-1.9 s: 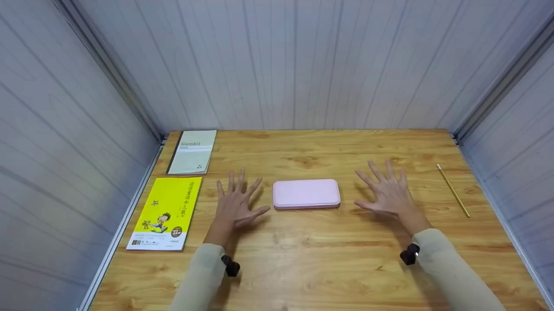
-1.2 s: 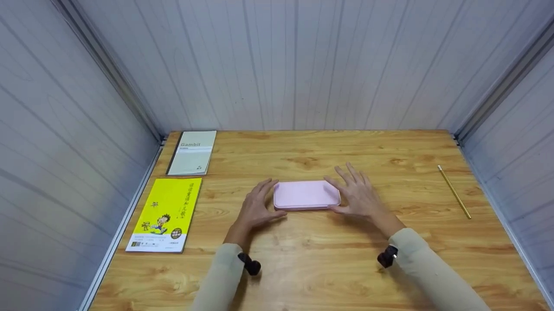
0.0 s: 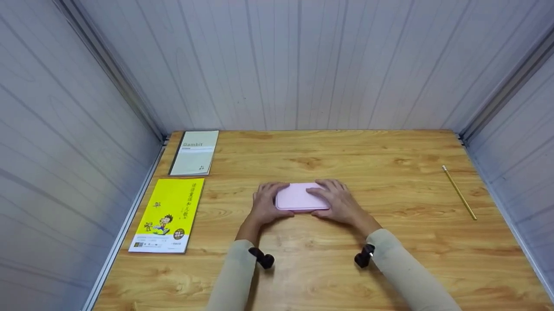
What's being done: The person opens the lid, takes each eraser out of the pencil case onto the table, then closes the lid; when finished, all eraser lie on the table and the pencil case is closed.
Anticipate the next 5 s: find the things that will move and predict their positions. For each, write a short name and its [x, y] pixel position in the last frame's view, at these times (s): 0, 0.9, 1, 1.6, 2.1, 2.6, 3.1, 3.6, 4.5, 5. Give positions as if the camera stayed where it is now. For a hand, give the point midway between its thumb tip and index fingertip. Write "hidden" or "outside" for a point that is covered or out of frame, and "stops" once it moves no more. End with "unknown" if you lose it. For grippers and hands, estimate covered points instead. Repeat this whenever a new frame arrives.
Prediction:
right hand: [306, 200] [310, 205] [310, 205] [310, 207] [309, 207] [309, 207] [309, 207] [309, 207] [313, 200] [315, 194]

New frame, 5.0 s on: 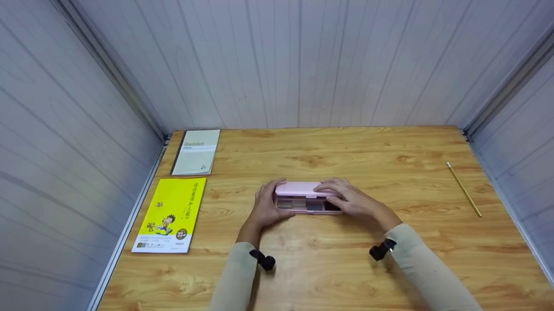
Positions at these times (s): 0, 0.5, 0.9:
right hand: [318, 193] [319, 183] [321, 173]

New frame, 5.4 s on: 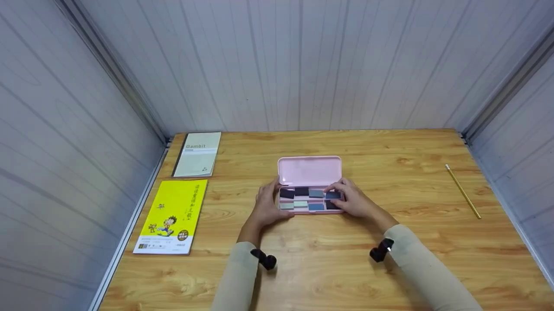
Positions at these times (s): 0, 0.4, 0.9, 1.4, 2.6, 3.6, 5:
blue eraser: [332, 195] [335, 194] [336, 188] [341, 185] [384, 181] stops
right hand: [325, 195] [329, 193] [330, 188] [335, 184] [377, 179] [380, 180] [326, 187]

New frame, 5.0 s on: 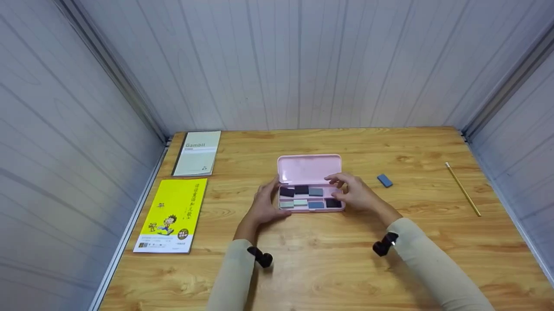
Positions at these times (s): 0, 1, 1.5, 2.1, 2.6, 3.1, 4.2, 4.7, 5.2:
gray eraser: [316, 192] [316, 194] [316, 194] [319, 188] [322, 185] [328, 183] [373, 186] stops
right hand: [326, 185] [311, 193] [307, 195] [314, 189] [318, 185] [324, 183] [370, 185] stops

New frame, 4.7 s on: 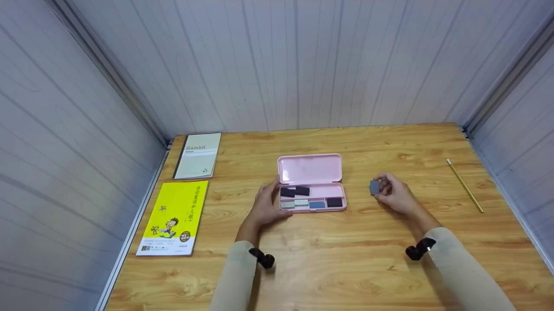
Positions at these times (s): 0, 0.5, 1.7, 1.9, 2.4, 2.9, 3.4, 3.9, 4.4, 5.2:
right hand: [373, 186] [373, 186] [328, 184] [319, 185] [306, 188] [300, 192] [299, 193] [295, 193] [295, 196] [300, 185]

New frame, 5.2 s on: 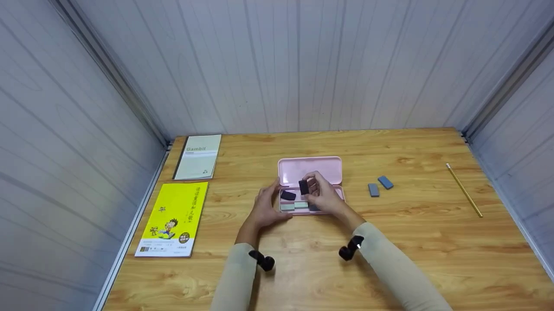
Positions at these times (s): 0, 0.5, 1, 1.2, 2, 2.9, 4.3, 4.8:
black eraser: [304, 187] [303, 188] [311, 188] [318, 187] [356, 183] [398, 180] stops
right hand: [301, 188] [300, 188] [309, 187] [316, 186] [354, 182] [396, 179] [394, 184] [370, 189]

